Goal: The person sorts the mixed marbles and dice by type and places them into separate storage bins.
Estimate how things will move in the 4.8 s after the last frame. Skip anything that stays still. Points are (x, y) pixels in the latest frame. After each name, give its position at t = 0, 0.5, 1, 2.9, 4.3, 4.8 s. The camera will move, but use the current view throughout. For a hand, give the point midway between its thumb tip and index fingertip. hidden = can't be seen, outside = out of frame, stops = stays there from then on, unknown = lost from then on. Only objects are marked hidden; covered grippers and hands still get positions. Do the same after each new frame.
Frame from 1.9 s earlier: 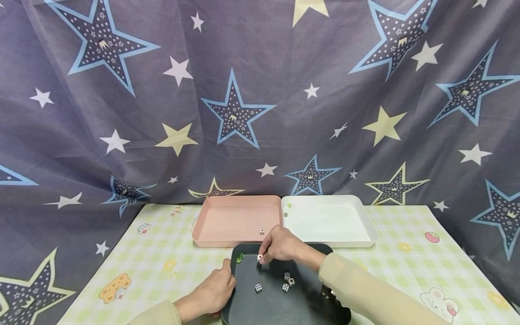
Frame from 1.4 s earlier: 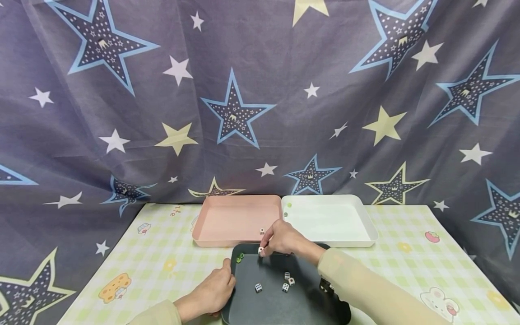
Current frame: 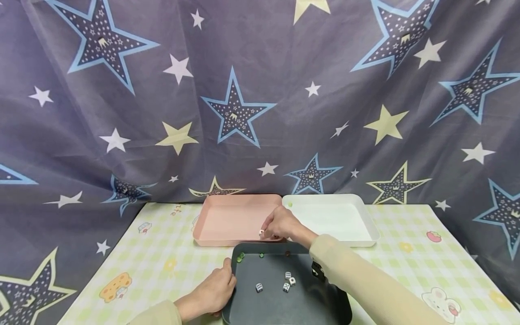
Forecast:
white die: (262, 233) (260, 228) (257, 228) (260, 221) stops
right hand: (256, 234) (255, 230) (252, 230) (258, 225) (249, 246) (245, 251)

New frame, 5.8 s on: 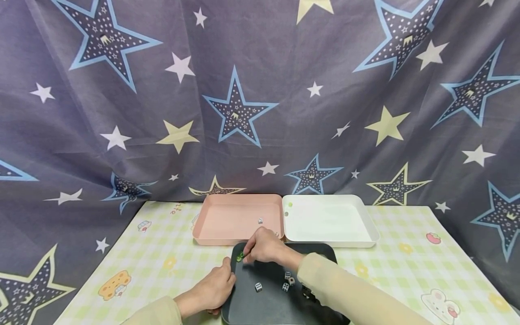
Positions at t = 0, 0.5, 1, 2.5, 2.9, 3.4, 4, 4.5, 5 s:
green glass marble: (241, 255) (241, 256) (241, 257) (243, 257) (245, 254) (249, 250) (255, 243) (266, 236) (278, 232)
right hand: (239, 258) (235, 259) (234, 260) (238, 258) (239, 253) (244, 248) (249, 242) (260, 235) (272, 230)

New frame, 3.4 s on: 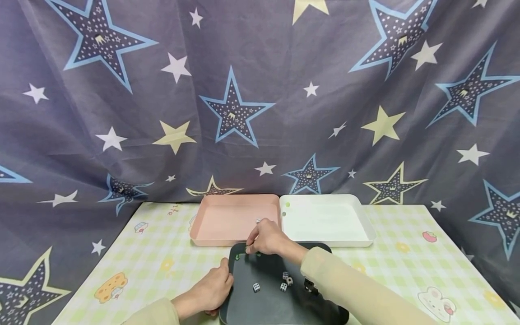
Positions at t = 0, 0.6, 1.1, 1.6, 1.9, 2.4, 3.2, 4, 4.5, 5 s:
green glass marble: (247, 250) (253, 244) (263, 236) (275, 232) (281, 228) (288, 228) (291, 229) (286, 228) stops
right hand: (241, 249) (247, 242) (258, 235) (270, 230) (277, 227) (283, 227) (286, 228) (285, 223) (284, 224) (284, 230)

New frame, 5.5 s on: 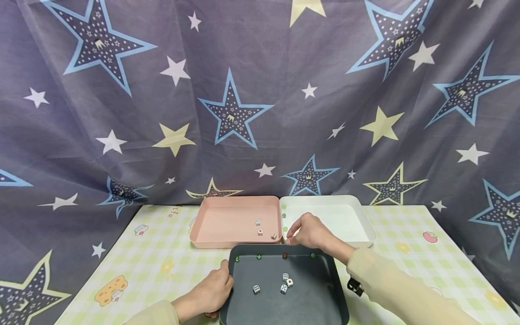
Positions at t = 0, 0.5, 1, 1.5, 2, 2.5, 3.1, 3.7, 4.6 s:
white die: (256, 290) (256, 290) (256, 290) (256, 290) (256, 290) (256, 290) (255, 289) (255, 289) (255, 275)
right hand: (282, 241) (274, 251) (267, 262) (262, 270) (254, 277) (252, 285) (251, 287) (250, 287) (250, 276)

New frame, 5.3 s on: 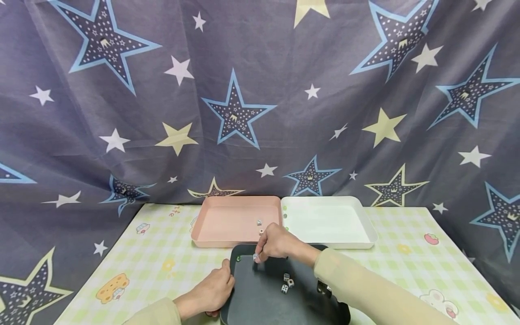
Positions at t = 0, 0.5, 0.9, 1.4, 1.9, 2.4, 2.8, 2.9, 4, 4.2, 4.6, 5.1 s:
white die: (256, 257) (255, 249) (253, 243) (254, 236) (255, 231) (253, 231) (247, 233) stops
right hand: (251, 258) (249, 249) (248, 242) (249, 235) (250, 230) (248, 231) (244, 234) (243, 234) (249, 221) (248, 224) (248, 225) (251, 230)

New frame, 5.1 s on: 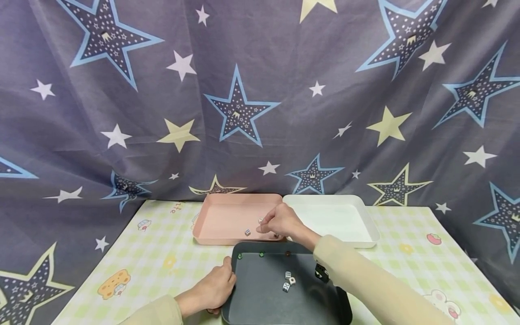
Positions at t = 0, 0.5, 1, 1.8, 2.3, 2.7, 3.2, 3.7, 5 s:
white die: (292, 280) (292, 280) (292, 280) (292, 280) (292, 280) (293, 281) (293, 280) (292, 280) (292, 263)
right hand: (253, 228) (258, 238) (266, 250) (279, 265) (286, 274) (287, 278) (288, 281) (288, 282) (287, 265)

